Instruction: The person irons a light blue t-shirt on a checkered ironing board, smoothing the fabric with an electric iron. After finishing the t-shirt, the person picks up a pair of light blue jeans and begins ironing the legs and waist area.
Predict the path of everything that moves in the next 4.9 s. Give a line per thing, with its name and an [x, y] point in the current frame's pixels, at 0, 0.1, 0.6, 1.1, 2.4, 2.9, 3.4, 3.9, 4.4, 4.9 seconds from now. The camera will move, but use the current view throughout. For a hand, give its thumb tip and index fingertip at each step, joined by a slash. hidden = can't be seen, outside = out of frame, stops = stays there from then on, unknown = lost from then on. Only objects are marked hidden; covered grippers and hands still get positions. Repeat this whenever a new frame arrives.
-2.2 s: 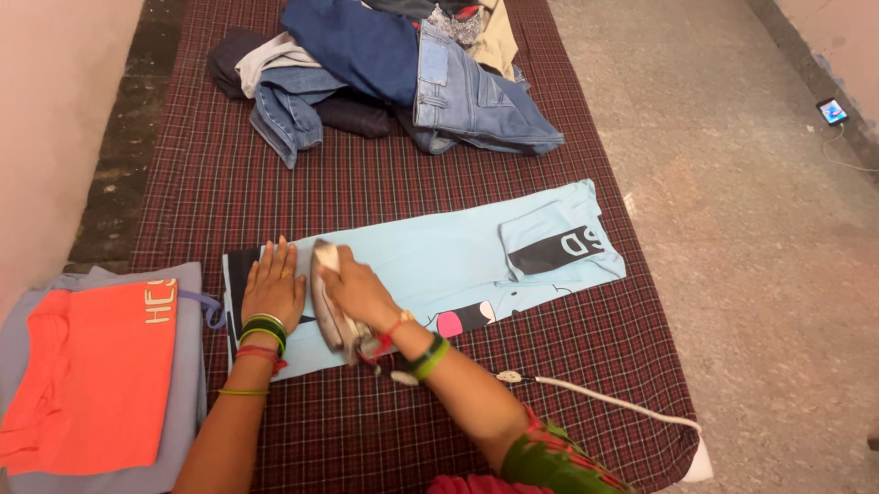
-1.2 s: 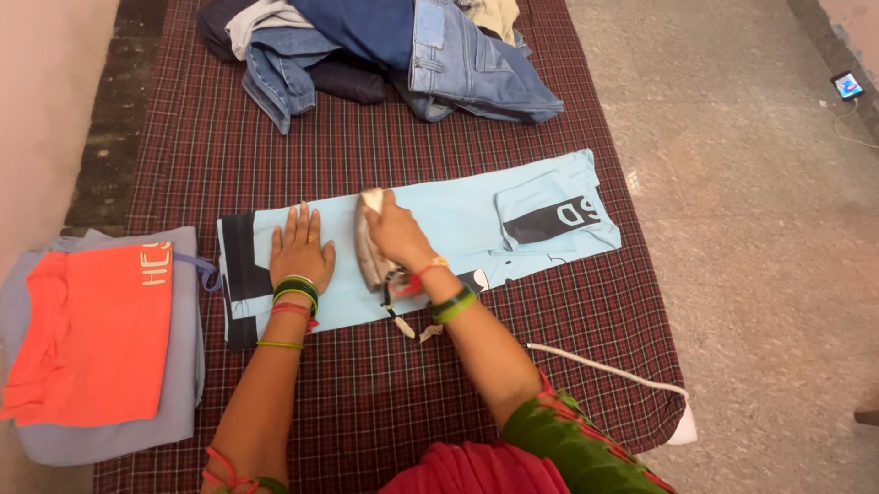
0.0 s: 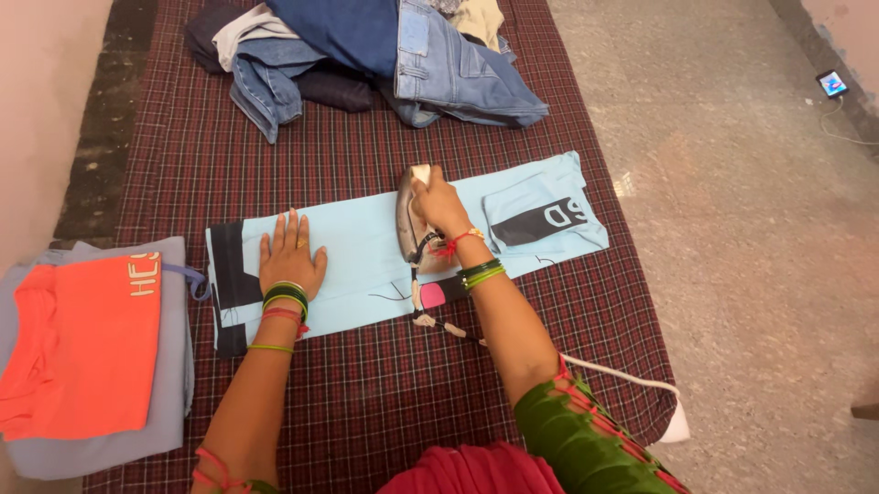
white and steel electric iron: [419, 220] [421, 223] [436, 229] [447, 250] [512, 225] [516, 212] [557, 208] [568, 208] [578, 225] [594, 269]
left hand: [321, 249]/[301, 215] [322, 246]/[301, 213] [385, 239]/[359, 206] [387, 237]/[357, 204] [407, 269]/[404, 231] [395, 274]/[390, 250] [395, 278]/[393, 254] [404, 284]/[392, 241] [402, 274]/[392, 233] [399, 272]/[388, 231]
right hand: [413, 178]/[437, 164] [419, 186]/[438, 177] [433, 188]/[451, 178] [439, 216]/[453, 212] [515, 202]/[533, 177] [518, 187]/[537, 166] [560, 187]/[584, 168] [568, 190]/[594, 170] [580, 206]/[607, 186] [601, 249]/[624, 234]

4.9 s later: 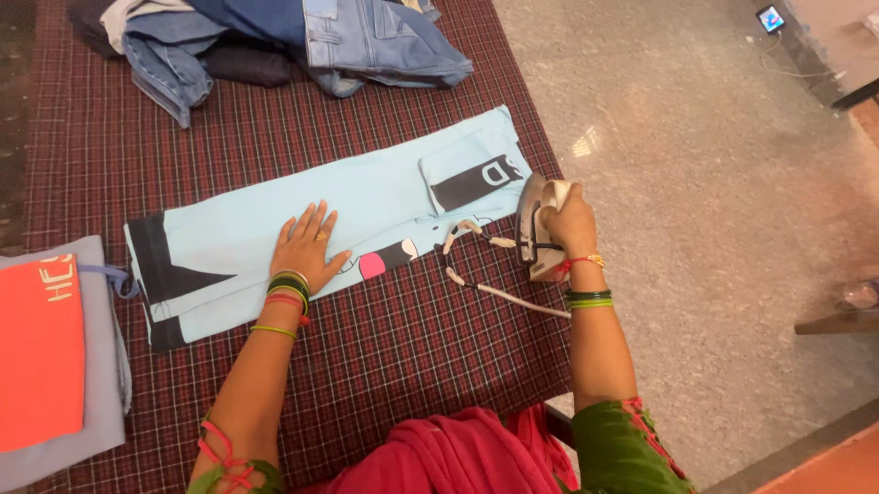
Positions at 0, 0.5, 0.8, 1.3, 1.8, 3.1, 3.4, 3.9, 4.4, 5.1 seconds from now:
white and steel electric iron: [543, 228] [539, 224] [522, 255] [396, 245] [339, 212] [297, 306] [369, 308] [351, 246] [378, 282] [403, 282]
left hand: [347, 252]/[332, 212] [343, 250]/[324, 214] [343, 270]/[322, 235] [339, 289]/[319, 260] [336, 291]/[318, 263] [238, 311]/[206, 288] [236, 310]/[204, 289] [232, 310]/[202, 287] [186, 281]/[115, 277] [174, 268]/[139, 260]
right hand: [547, 207]/[568, 190] [542, 205]/[558, 190] [522, 238]/[535, 214] [388, 233]/[388, 203] [339, 192]/[344, 167] [287, 290]/[292, 264] [351, 293]/[354, 256] [346, 224]/[355, 193] [371, 262]/[381, 237] [405, 281]/[413, 244]

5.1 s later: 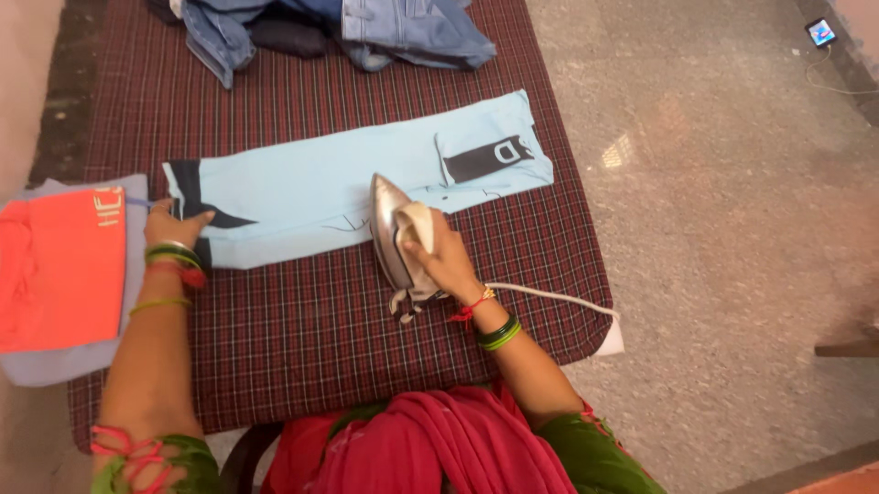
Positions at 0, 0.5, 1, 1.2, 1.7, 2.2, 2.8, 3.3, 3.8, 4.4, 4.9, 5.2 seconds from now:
white and steel electric iron: [405, 243] [459, 244] [455, 241] [455, 240] [454, 241] [455, 243] [458, 240] [456, 239] [458, 245] [342, 227] [302, 188] [331, 226]
light blue printed t-shirt: [361, 184] [384, 178] [409, 164] [409, 164] [413, 168] [416, 173] stops
left hand: [208, 218]/[180, 208] [283, 176]/[277, 160] [365, 210]/[354, 186] [379, 224]/[381, 195] [382, 212]/[390, 189] [362, 154]/[343, 130] [361, 156]/[364, 144] [390, 150]/[386, 116] [362, 172]/[345, 137] [305, 225]/[297, 198] [293, 225]/[276, 191] [292, 211]/[292, 185]
right hand: [406, 242]/[418, 210] [474, 240]/[488, 219] [471, 235]/[484, 212] [471, 237]/[485, 213] [472, 237]/[486, 213] [471, 241]/[485, 217] [473, 239]/[487, 215] [472, 240]/[487, 213] [473, 246]/[488, 219] [341, 218]/[340, 182] [285, 159]/[296, 132] [322, 207]/[332, 172]

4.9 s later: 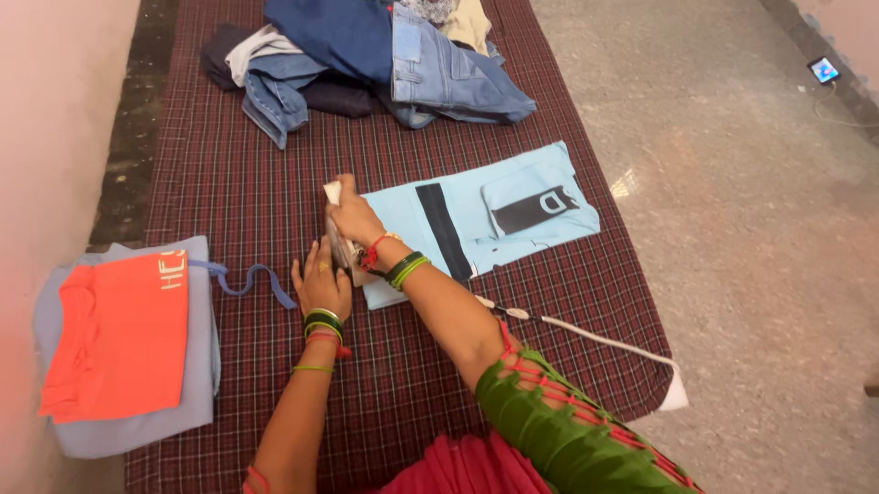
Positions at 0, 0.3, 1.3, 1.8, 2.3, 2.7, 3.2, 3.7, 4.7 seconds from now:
white and steel electric iron: [347, 233] [382, 274] [427, 255] [426, 211] [445, 267] [441, 210] [448, 274] [430, 222] [460, 329]
left hand: [340, 271]/[324, 237] [342, 259]/[342, 232] [363, 272]/[353, 246] [365, 271]/[354, 244] [365, 270]/[353, 244] [367, 267]/[351, 240] [363, 269]/[346, 249] [368, 256]/[356, 237] [367, 278]/[346, 235]
right hand: [333, 205]/[342, 177] [374, 255]/[383, 219] [424, 231]/[437, 198] [423, 175]/[437, 156] [444, 246]/[453, 215] [440, 176]/[454, 155] [447, 252]/[451, 219] [428, 189]/[440, 164] [445, 319]/[453, 270]

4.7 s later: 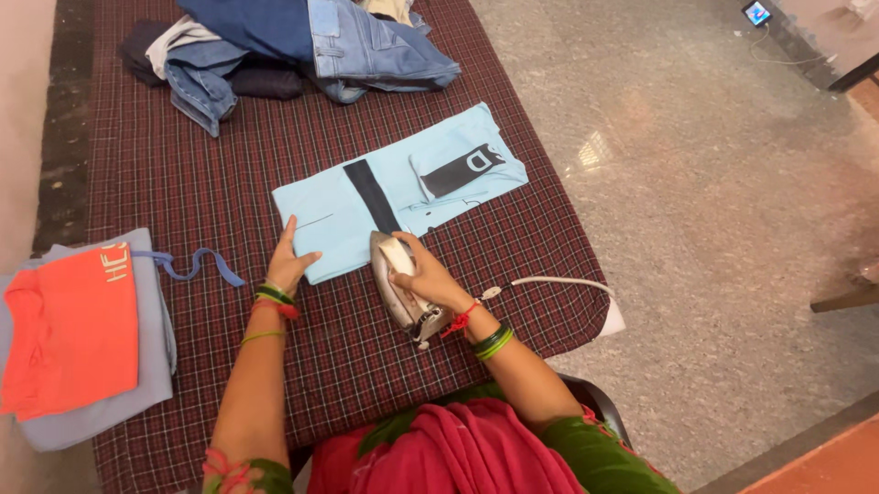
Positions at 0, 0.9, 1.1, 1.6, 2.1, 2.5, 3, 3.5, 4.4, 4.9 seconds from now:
white and steel electric iron: [405, 285] [469, 272] [500, 263] [513, 253] [503, 262] [474, 265] [449, 275] [463, 287] [444, 261] [396, 218]
light blue printed t-shirt: [398, 191] [374, 188] [401, 164] [406, 171] [414, 175] stops
left hand: [320, 255]/[295, 217] [327, 203]/[296, 150] [411, 160]/[387, 113] [466, 165]/[449, 135] [421, 195]/[387, 166] [408, 203]/[390, 181] [388, 181]/[385, 166] [449, 146]/[453, 144] [380, 234]/[350, 205] [351, 180]/[345, 180]
right hand: [389, 277]/[393, 232] [474, 254]/[470, 227] [515, 250]/[512, 219] [529, 247]/[531, 212] [517, 256]/[519, 217] [497, 254]/[492, 218] [466, 263]/[458, 244] [474, 269]/[471, 258] [453, 248]/[445, 238] [383, 193]/[389, 187]

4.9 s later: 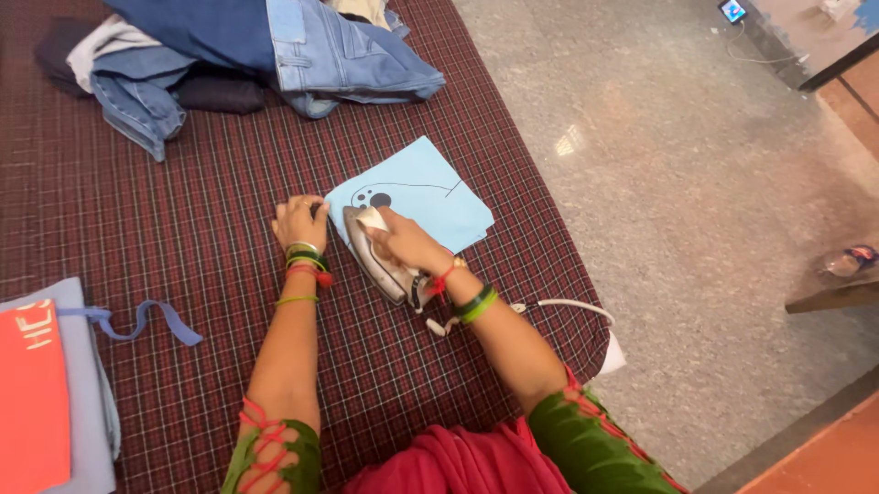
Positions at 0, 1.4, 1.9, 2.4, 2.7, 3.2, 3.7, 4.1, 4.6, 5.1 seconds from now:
white and steel electric iron: [383, 254] [378, 207] [410, 204] [439, 193] [476, 223] [468, 189] [464, 218] [426, 180] [438, 207] [461, 306]
light blue printed t-shirt: [409, 209] [409, 209] [409, 209] [409, 209] [409, 209] [409, 209] [409, 209] [390, 207] [390, 201] [241, 218]
left hand: [327, 205]/[321, 205] [362, 236]/[340, 204] [361, 242]/[351, 205] [373, 238]/[358, 208] [366, 240]/[349, 207] [366, 234]/[344, 206] [353, 226]/[332, 225] [366, 235]/[363, 229] [367, 226]/[363, 218] [209, 189]/[203, 167]
right hand: [367, 229]/[373, 218] [362, 169]/[378, 158] [398, 175]/[409, 162] [424, 143]/[444, 144] [468, 183]/[484, 177] [462, 149]/[475, 146] [458, 189]/[465, 177] [416, 149]/[430, 141] [424, 166]/[438, 168] [459, 284]/[454, 270]

